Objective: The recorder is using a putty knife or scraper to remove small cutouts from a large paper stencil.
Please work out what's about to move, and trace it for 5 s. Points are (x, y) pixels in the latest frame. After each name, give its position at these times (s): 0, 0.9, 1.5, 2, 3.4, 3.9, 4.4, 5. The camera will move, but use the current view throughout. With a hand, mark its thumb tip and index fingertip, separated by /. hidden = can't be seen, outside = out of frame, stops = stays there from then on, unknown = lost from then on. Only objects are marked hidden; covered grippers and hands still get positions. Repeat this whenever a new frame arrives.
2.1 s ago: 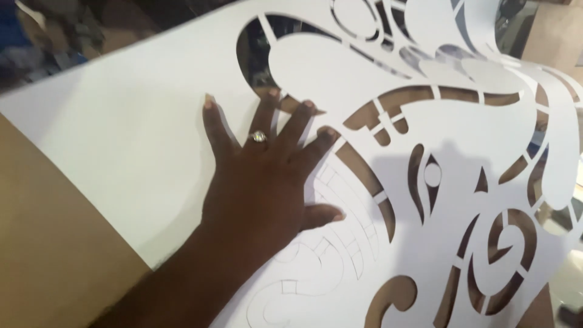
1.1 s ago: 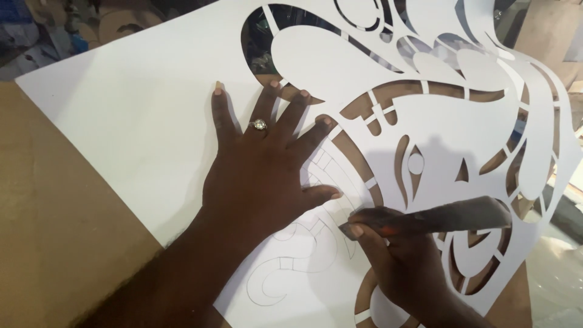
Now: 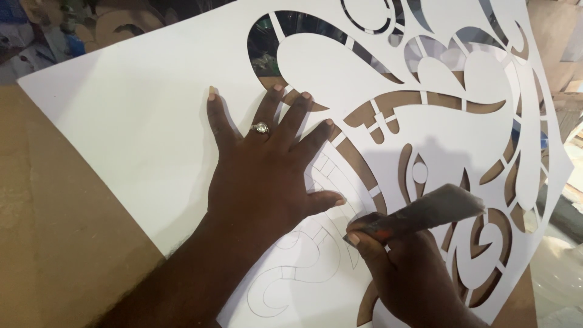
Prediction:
long metal cutting blade: (417, 216) (423, 232) (430, 243) (431, 251) (430, 214) (433, 223) (435, 233) (436, 243)
right hand: (354, 240)/(355, 240) (359, 249)/(360, 251) (366, 261)/(364, 260) (366, 269)/(369, 270) (355, 227)/(355, 226) (361, 233)/(359, 234) (360, 242)/(361, 243) (361, 251)/(363, 250)

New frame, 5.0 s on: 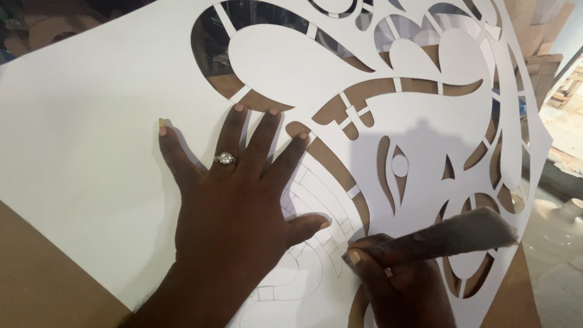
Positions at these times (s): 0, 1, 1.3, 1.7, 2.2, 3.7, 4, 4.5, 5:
long metal cutting blade: (432, 242) (434, 254) (466, 272) (555, 280) hidden (436, 271) (436, 270) (439, 269) (442, 259)
large white paper stencil: (302, 126) (302, 126) (302, 126) (302, 126) (296, 108) (292, 125) stops
left hand: (326, 222)/(298, 134) (324, 220)/(295, 133) (322, 217)/(294, 129) (324, 222)/(299, 129) (332, 221)/(318, 151) (336, 235)/(331, 167) (338, 234)/(331, 165) (337, 235)/(330, 167) (337, 231)/(333, 163)
right hand: (354, 257)/(356, 255) (358, 259)/(360, 265) (406, 315)/(404, 305) (532, 253)/(512, 247) (511, 233)/(511, 220) (361, 267)/(354, 254) (362, 266)/(355, 250) (361, 266)/(355, 253) (358, 260)/(353, 257)

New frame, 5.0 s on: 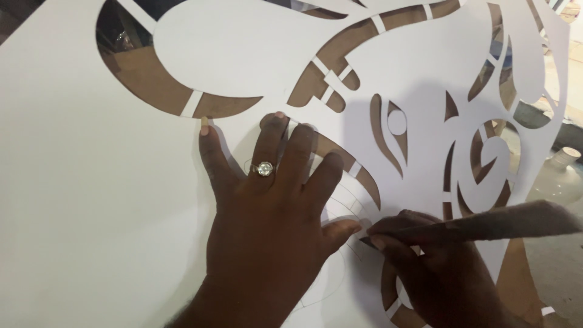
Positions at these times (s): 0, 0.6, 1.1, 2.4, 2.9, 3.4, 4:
long metal cutting blade: (474, 228) (468, 219) (468, 221) (466, 239) (466, 242) (460, 244) (473, 264)
left hand: (355, 230)/(335, 156) (352, 228)/(328, 158) (348, 230)/(325, 158) (347, 230)/(322, 157) (346, 229)/(323, 156) (342, 231)/(317, 157) (345, 230)/(323, 157)
right hand: (380, 244)/(373, 240) (380, 239)/(378, 241) (381, 243)/(379, 245) (384, 250)/(381, 242) (381, 248)/(377, 256) (384, 256)/(381, 256) (401, 263)/(401, 259)

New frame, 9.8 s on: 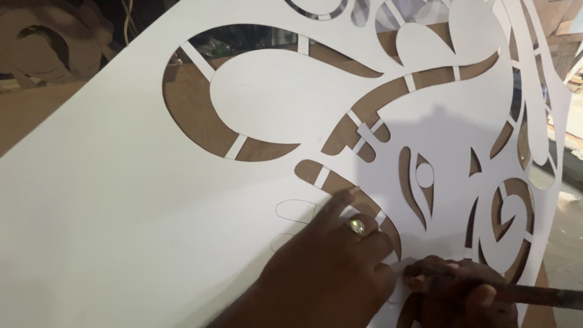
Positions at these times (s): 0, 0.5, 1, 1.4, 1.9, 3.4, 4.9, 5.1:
long metal cutting blade: hidden hidden hidden (491, 271) (484, 265) (478, 247) (494, 265) (496, 247)
left hand: (381, 294)/(367, 290) (364, 292)/(361, 289) (356, 270)/(359, 219) (360, 269)/(363, 208) (353, 254)/(358, 206) (353, 256)/(353, 203) (351, 259)/(350, 207) (348, 259)/(349, 204)

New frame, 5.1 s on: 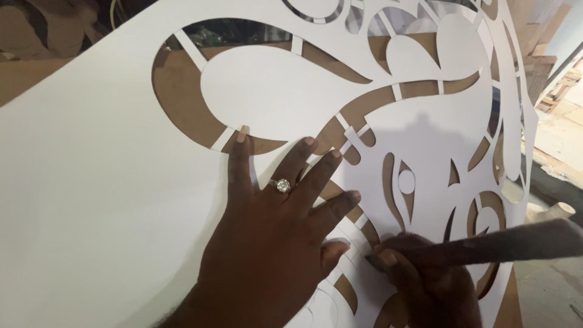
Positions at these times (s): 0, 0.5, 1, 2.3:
long metal cutting blade: (475, 251) (470, 251) (470, 257) (464, 248)
right hand: (386, 249)/(383, 253) (373, 246)/(373, 243) (375, 247)/(374, 244) (376, 263)/(374, 260)

